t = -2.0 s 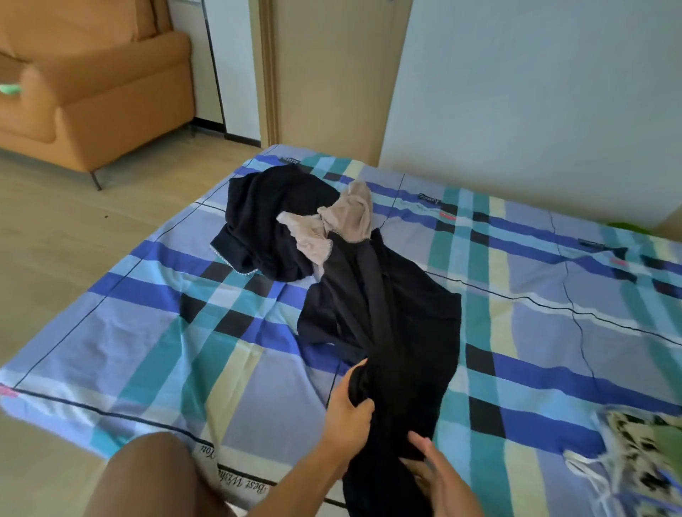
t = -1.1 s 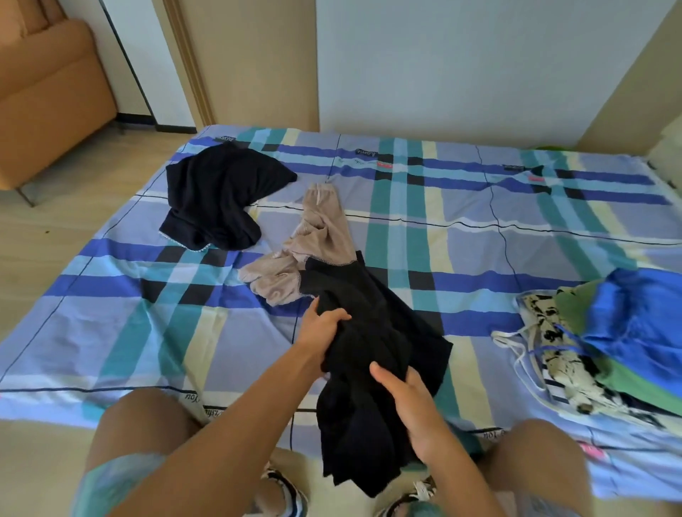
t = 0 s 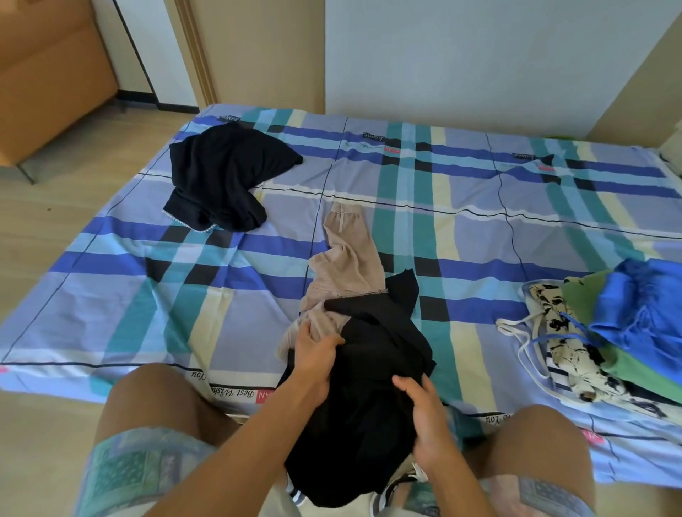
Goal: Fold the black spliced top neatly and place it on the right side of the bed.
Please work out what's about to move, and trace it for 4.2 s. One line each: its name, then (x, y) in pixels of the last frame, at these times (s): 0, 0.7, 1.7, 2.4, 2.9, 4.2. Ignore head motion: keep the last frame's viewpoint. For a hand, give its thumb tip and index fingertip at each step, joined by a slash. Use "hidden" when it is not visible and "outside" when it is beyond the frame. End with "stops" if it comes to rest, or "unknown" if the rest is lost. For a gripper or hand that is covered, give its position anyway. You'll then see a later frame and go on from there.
black top with beige sleeves and collar: (360, 362) (388, 395) (373, 389) (394, 389) (415, 342) (390, 209)
left hand: (348, 336)/(316, 314) (394, 345)/(406, 328) (403, 235)/(383, 265) (397, 361)/(404, 281) (371, 193)/(371, 199) outside
right hand: (388, 380)/(393, 364) (442, 334)/(442, 322) (424, 331)/(451, 278) (461, 287)/(463, 267) (489, 222)/(502, 189) outside/(600, 22)

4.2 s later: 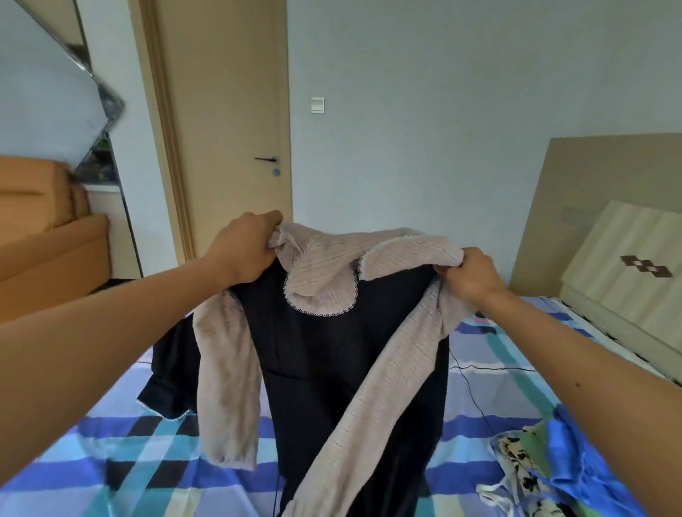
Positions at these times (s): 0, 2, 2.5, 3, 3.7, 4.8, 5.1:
black top with beige sleeves and collar: (346, 394) (327, 435) (334, 448) (338, 460) (343, 462) (333, 468) (329, 469)
left hand: (271, 245)/(269, 238) (279, 304)/(272, 294) (283, 490)/(263, 458) outside/(265, 513) (296, 484)/(289, 491) outside outside
right hand: (441, 262)/(444, 274) (388, 309)/(386, 306) (359, 494)/(382, 459) outside outside outside outside

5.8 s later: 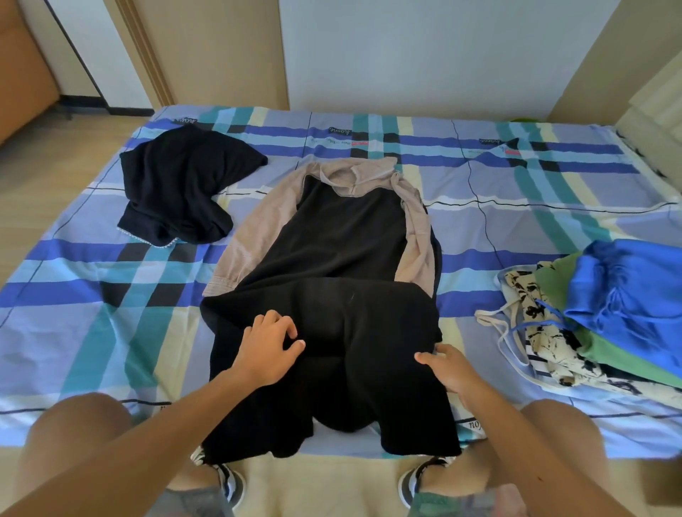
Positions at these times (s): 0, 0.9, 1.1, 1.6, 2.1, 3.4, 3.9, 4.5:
black top with beige sleeves and collar: (339, 298) (343, 292) (363, 283) (369, 262) (379, 268) (336, 260) (335, 238) (348, 244)
left hand: (305, 340)/(297, 339) (387, 268)/(373, 243) (397, 241)/(384, 220) (437, 210)/(435, 194) (459, 226)/(458, 207) (288, 225)/(258, 212) (263, 237)/(264, 244) (315, 189)/(312, 163)
right hand: (414, 352)/(428, 347) (398, 288)/(424, 277) (427, 270)/(424, 271) (537, 181)/(531, 181) (531, 225)/(540, 221) (326, 212)/(325, 190) (250, 254)/(258, 250) (336, 153)/(331, 159)

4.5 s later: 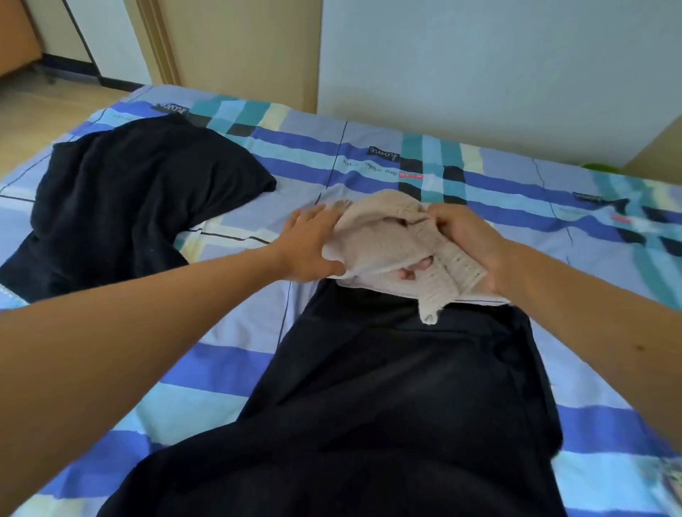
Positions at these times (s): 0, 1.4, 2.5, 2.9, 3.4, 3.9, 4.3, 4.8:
black top with beige sleeves and collar: (400, 400) (398, 402) outside outside outside outside outside outside
left hand: (348, 269)/(348, 215) (354, 255)/(363, 245) outside outside outside outside (133, 435)/(131, 347) outside
right hand: (404, 220)/(391, 228) (450, 275)/(446, 263) outside outside outside outside outside outside

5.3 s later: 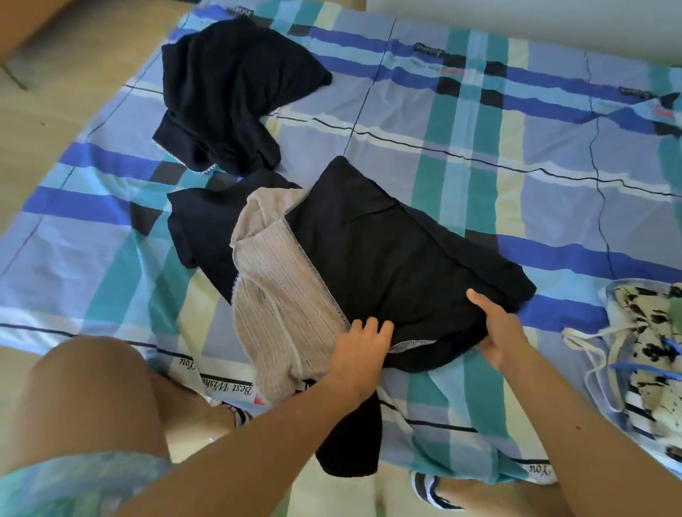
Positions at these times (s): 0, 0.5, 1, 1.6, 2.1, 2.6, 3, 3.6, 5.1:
black top with beige sleeves and collar: (346, 282) (304, 236) (316, 241) (364, 311) (366, 332) (364, 326) (363, 301) (348, 327) (350, 338)
left hand: (369, 365)/(383, 328) (233, 190)/(250, 158) (266, 237)/(235, 208) (239, 331)/(258, 315) (403, 259)/(414, 230) (396, 312)/(401, 272) (379, 350)/(390, 326) (381, 345)/(390, 301) (354, 339)/(324, 294)
right hand: (461, 290)/(469, 294) (372, 149)/(398, 144) (336, 236)/(332, 249) (414, 275)/(425, 269) (460, 246)/(439, 257) (439, 234)/(435, 228) (428, 217)/(433, 192) (387, 440)/(361, 414) (396, 361)/(457, 315)

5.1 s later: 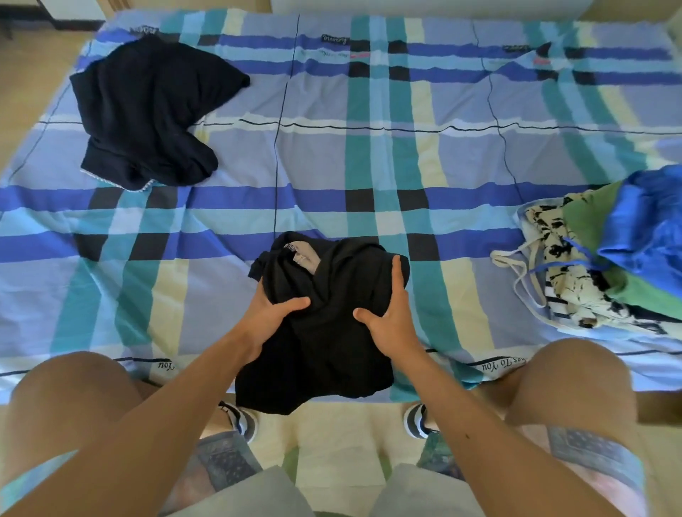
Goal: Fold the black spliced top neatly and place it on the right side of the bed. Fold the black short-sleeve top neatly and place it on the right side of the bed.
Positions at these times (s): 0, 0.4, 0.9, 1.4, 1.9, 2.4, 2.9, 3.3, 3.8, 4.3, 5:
black top with beige sleeves and collar: (325, 320) (459, 231) (588, 266) (573, 266) (581, 261) (610, 235) stops
black short-sleeve top: (149, 110) (149, 110) (149, 110) (149, 110) (149, 110) (149, 110) (149, 110) (149, 110) (149, 110) (165, 129) (261, 223)
left hand: (311, 297)/(280, 272) (510, 194)/(471, 170) (671, 218)/(626, 177) outside outside (512, 176)/(503, 134) (260, 186)/(247, 156) (182, 200)/(183, 189) (166, 195)/(169, 190) (208, 196)/(207, 197) (287, 281)/(286, 256)
right hand: (354, 310)/(395, 258) (591, 203)/(659, 122) outside outside outside (594, 163)/(633, 111) (344, 177)/(347, 133) (268, 215)/(271, 183) (281, 222)/(284, 186) (270, 212)/(264, 159) (292, 192)/(294, 207)

